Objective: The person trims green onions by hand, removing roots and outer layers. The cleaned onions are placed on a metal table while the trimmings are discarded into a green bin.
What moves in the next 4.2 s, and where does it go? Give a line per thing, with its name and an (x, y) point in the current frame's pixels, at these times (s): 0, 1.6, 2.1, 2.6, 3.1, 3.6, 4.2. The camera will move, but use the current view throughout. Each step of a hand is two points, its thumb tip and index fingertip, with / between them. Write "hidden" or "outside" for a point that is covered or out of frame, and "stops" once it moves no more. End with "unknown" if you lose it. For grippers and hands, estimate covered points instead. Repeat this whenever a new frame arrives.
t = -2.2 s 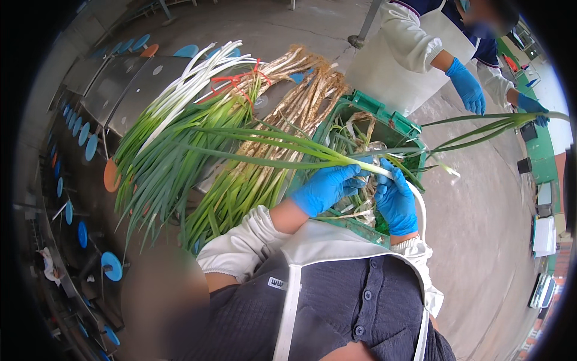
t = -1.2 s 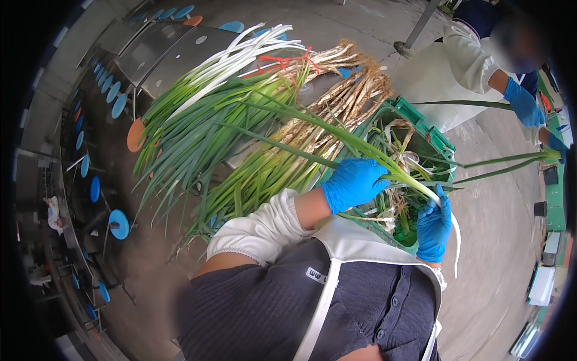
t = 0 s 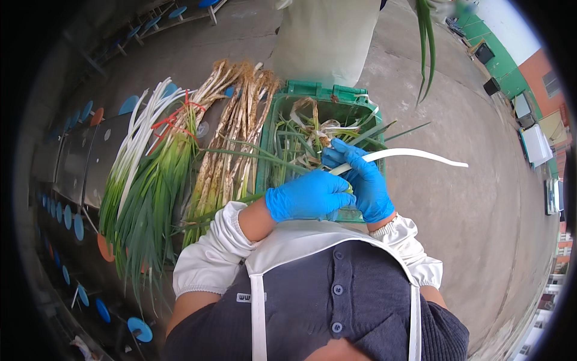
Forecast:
green onion: (347, 168) (417, 159) (429, 166) (276, 199) (121, 169) hidden hidden
left hand: (348, 197)/(348, 197) (294, 180)/(294, 194) (299, 100)/(302, 97) (235, 216)/(237, 208) (94, 213)/(83, 206) (213, 189)/(209, 183) (238, 170)/(229, 154)
right hand: (353, 155)/(337, 149) (466, 145)/(462, 139) (486, 154)/(481, 147) (434, 158)/(424, 144) (185, 114)/(180, 120) (359, 195)/(350, 195) (346, 194)/(339, 196)

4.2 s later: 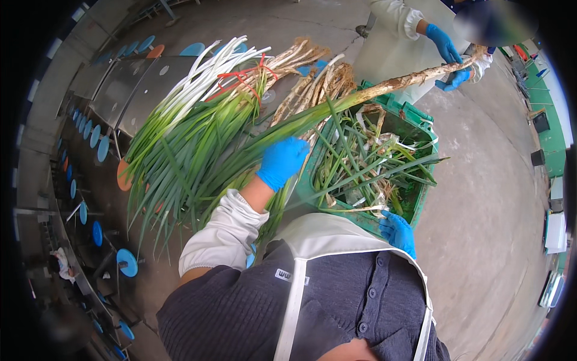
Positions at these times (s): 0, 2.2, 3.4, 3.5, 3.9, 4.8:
green onion with roots: hidden hidden (309, 149) (316, 152) (342, 156) (507, 135)
right hand: (392, 216)/(385, 215) (377, 203)/(370, 204) (360, 181)/(365, 171) (357, 180)/(361, 166) (343, 161)/(344, 148) (523, 128)/(506, 100)

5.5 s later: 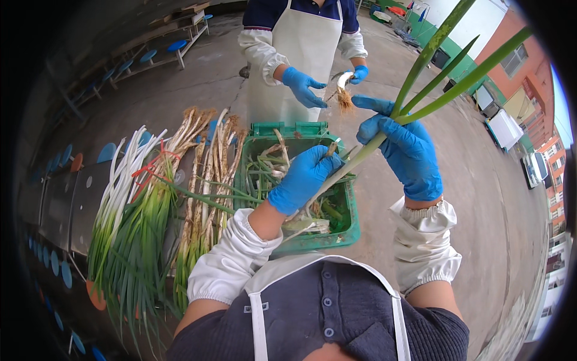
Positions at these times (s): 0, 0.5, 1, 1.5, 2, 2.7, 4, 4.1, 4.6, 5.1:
green onion with roots: (379, 138) (385, 147) (377, 168) (382, 171) (375, 173) (421, 181) (420, 183) (418, 188) (362, 190) (380, 185)
left hand: (340, 161)/(339, 157) (338, 149)/(345, 148) (319, 147)/(324, 148) (311, 184)/(313, 179) (297, 180)/(297, 188) (293, 189)/(285, 189) (319, 181)/(321, 190) (312, 173)/(317, 187) (320, 198)/(317, 166) (383, 155)/(385, 144)
right hand: (386, 119)/(365, 103) (409, 134)/(384, 113) (375, 157)/(369, 153) (398, 165)/(388, 157) (389, 166)/(378, 164) (437, 178)/(429, 174) (447, 185)/(444, 176) (439, 189)/(435, 178) (382, 196)/(369, 185) (372, 198)/(365, 191)

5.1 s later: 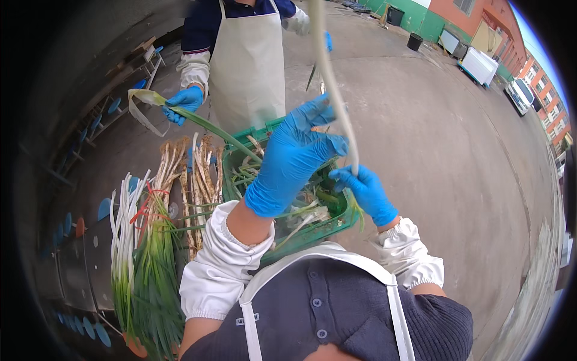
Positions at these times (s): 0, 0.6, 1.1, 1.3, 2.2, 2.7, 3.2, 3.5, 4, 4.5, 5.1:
green onion with roots: (353, 158) (417, 129) (370, 137) (365, 141) (412, 151) (421, 139) (403, 143) (329, 184) (180, 286) hidden hidden
left hand: (330, 130)/(332, 117) (346, 173)/(345, 161) (340, 174)/(332, 173) (345, 174)/(339, 175) (301, 135)/(291, 144) (298, 188)/(311, 199) (253, 155)/(246, 150) (306, 207)/(308, 185) (147, 326)/(147, 319) (206, 268)/(203, 261) (214, 232)/(209, 234)
right hand: (348, 174)/(341, 169) (448, 97)/(431, 86) (383, 117)/(373, 113) (366, 125)/(356, 123) (439, 116)/(425, 108) (452, 116)/(442, 105) (433, 114)/(423, 105) (385, 134)/(367, 125) (238, 201)/(231, 208) (266, 227)/(263, 236) (330, 217)/(325, 221)

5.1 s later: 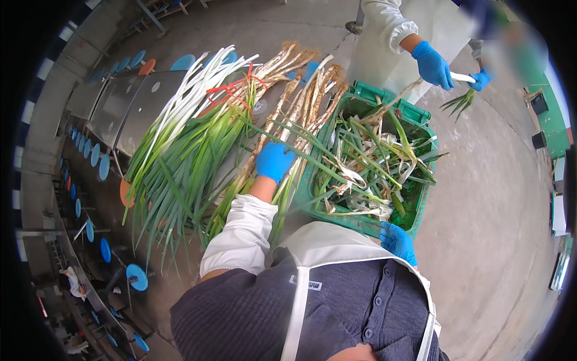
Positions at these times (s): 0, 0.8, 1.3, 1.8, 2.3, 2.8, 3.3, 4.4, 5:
green onion with bent tip: (293, 122) (288, 132) (251, 121) (280, 100) (435, 185) (395, 186) (388, 167) (261, 105) (450, 125)
left hand: (290, 153)/(283, 152) (286, 142)/(281, 137) (259, 117)/(259, 113) (315, 59)/(324, 21) (392, 180)/(400, 169) (373, 169)/(373, 162) (344, 213)/(349, 193) (197, 81)/(208, 68) (412, 110)/(413, 89)
right hand: (393, 226)/(386, 225) (370, 223)/(366, 225) (375, 220)/(370, 222) (330, 168)/(323, 138) (419, 184)/(414, 170) (407, 186)/(405, 177) (383, 174)/(383, 164) (407, 200)/(410, 194) (425, 127)/(409, 119)

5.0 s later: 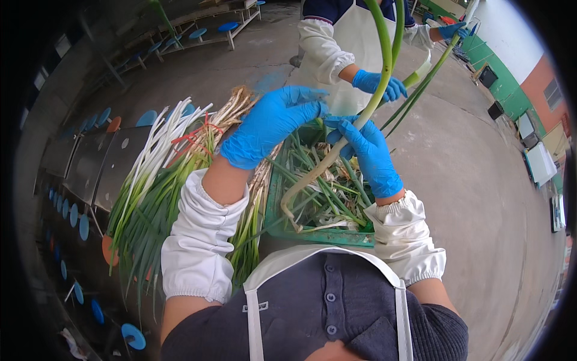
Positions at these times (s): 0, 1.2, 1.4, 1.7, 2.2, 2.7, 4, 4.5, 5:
green onion with bent tip: (365, 116) (406, 177) (404, 176) (401, 174) (410, 185) (443, 196) (434, 198) (375, 198) (342, 195)
left hand: (323, 114)/(325, 99) (368, 180)/(364, 178) (371, 185)/(371, 172) (370, 191)/(373, 176) (326, 152)/(330, 148) (385, 199)/(395, 172) (354, 184)/(352, 162) (349, 164)/(355, 162) (327, 174)/(334, 169)
right hand: (343, 125)/(332, 124) (399, 166)/(380, 161) (397, 167)/(385, 157) (399, 170)/(387, 162) (428, 182)/(423, 174) (446, 192)/(442, 182) (461, 214)/(460, 202) (405, 223)/(399, 216) (348, 207)/(346, 200)

